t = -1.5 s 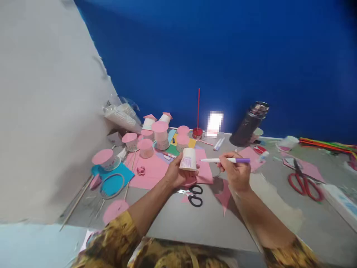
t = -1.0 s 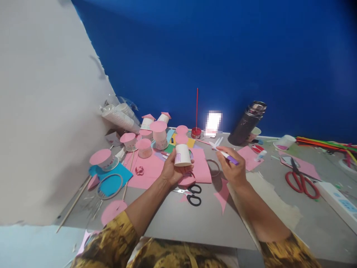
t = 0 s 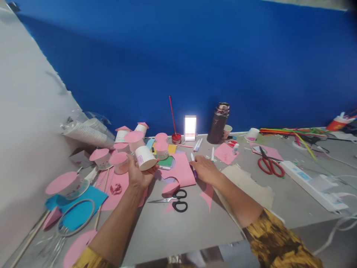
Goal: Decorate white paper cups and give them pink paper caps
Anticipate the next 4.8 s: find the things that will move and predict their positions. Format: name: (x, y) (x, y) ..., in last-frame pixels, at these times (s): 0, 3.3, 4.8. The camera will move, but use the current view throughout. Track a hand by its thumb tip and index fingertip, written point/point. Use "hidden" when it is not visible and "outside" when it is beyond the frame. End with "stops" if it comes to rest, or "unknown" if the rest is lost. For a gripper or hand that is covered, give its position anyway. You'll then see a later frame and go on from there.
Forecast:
white paper cup: (146, 159) (161, 165) (169, 172)
white marker with teal end: (213, 155) hidden (192, 177)
left hand: (127, 154)/(147, 151) (156, 158)/(167, 156) (167, 163)/(173, 163)

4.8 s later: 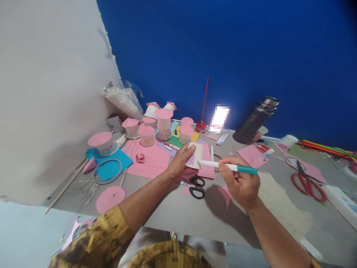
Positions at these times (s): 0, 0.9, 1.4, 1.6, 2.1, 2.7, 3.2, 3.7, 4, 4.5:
white marker with teal end: (228, 167) (229, 171) (227, 183) (229, 180) (228, 177) stops
left hand: (196, 146)/(199, 148) (192, 142)/(200, 152) (190, 143)/(200, 151) (189, 142)/(201, 149) (188, 142)/(201, 148) (189, 142)/(200, 148) (187, 142)/(201, 149) (192, 145)/(202, 150) stops
right hand: (221, 166)/(219, 168) (225, 170)/(222, 171) (226, 181)/(218, 182) (227, 182)/(219, 183) (223, 179)/(219, 175) (222, 179)/(218, 177) (223, 180)/(220, 178) (224, 175)/(221, 174) stops

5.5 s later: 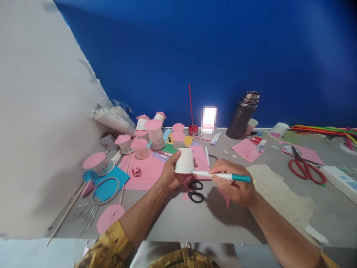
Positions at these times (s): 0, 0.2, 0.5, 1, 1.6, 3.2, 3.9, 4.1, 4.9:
white marker with teal end: (221, 176) (221, 177) (221, 177) (223, 174) (226, 174) (219, 177) (215, 179) (217, 175) (221, 172)
left hand: (182, 150)/(193, 153) (181, 149)/(194, 152) (180, 149)/(194, 151) (181, 150)/(194, 151) (183, 150)/(194, 152) (186, 151)/(187, 156) (188, 153)/(187, 155) (189, 152)/(188, 156) (180, 150)/(186, 152)
right hand: (216, 174)/(211, 175) (215, 176)/(211, 176) (216, 175)/(211, 176) (217, 173)/(212, 173) (219, 176)/(214, 176) (212, 177)/(207, 177) (210, 178)/(205, 179) (211, 176)/(206, 176) (214, 171)/(211, 169)

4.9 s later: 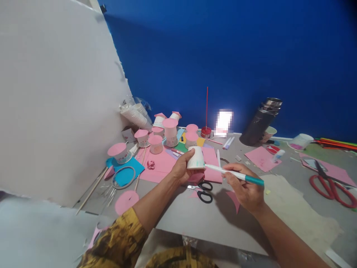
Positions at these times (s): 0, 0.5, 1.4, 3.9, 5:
white paper cup: (196, 159) (198, 160) (198, 161) hidden (203, 159)
white marker with teal end: (234, 174) (233, 175) (229, 176) (230, 175) (223, 167)
left hand: (194, 149)/(198, 152) (198, 151)/(201, 153) (203, 152)/(201, 153) unknown
right hand: (227, 172)/(224, 170) (225, 173)/(224, 174) (222, 175)/(221, 176) (221, 175)/(220, 175) (216, 169)/(217, 163)

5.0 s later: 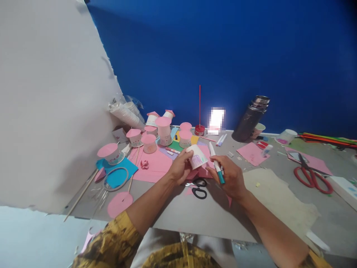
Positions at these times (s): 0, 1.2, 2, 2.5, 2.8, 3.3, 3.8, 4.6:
white paper cup: (197, 156) (195, 152) (190, 150) (186, 147) (184, 148) (186, 149) (186, 149) (189, 152)
white marker with purple end: (212, 156) (212, 156) (212, 156) (212, 156) (212, 156) (212, 156) (212, 155) (233, 143)
white marker with teal end: (216, 164) (243, 142) (223, 148) stops
left hand: (195, 149)/(195, 149) (189, 147)/(187, 148) (185, 145)/(183, 145) (180, 144)/(180, 143) (177, 144)/(179, 142) (176, 144)/(181, 141) (177, 143)/(182, 139) (181, 145)/(186, 142)
right hand: (210, 166)/(210, 160) (237, 151)/(240, 137) (239, 150)/(235, 149) (216, 147)/(213, 148) (217, 154)/(209, 151) (219, 152)/(212, 143) (219, 156)/(210, 155) (227, 142)/(227, 143)

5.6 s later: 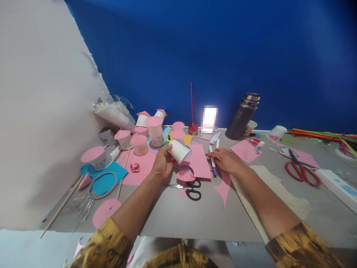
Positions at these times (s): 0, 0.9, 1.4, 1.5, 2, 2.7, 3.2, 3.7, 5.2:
long red paintbrush: (192, 105) (191, 106) (204, 110) (205, 111) (227, 121) (226, 136) (228, 137) (228, 140) (227, 142)
right hand: (216, 158)/(208, 156) (189, 107)/(191, 110) (199, 116)/(197, 119) (199, 116)/(197, 118) (217, 118)/(217, 126) (219, 137)/(218, 142) (219, 138)/(218, 142) (216, 141)/(215, 144) (212, 143)/(212, 146)

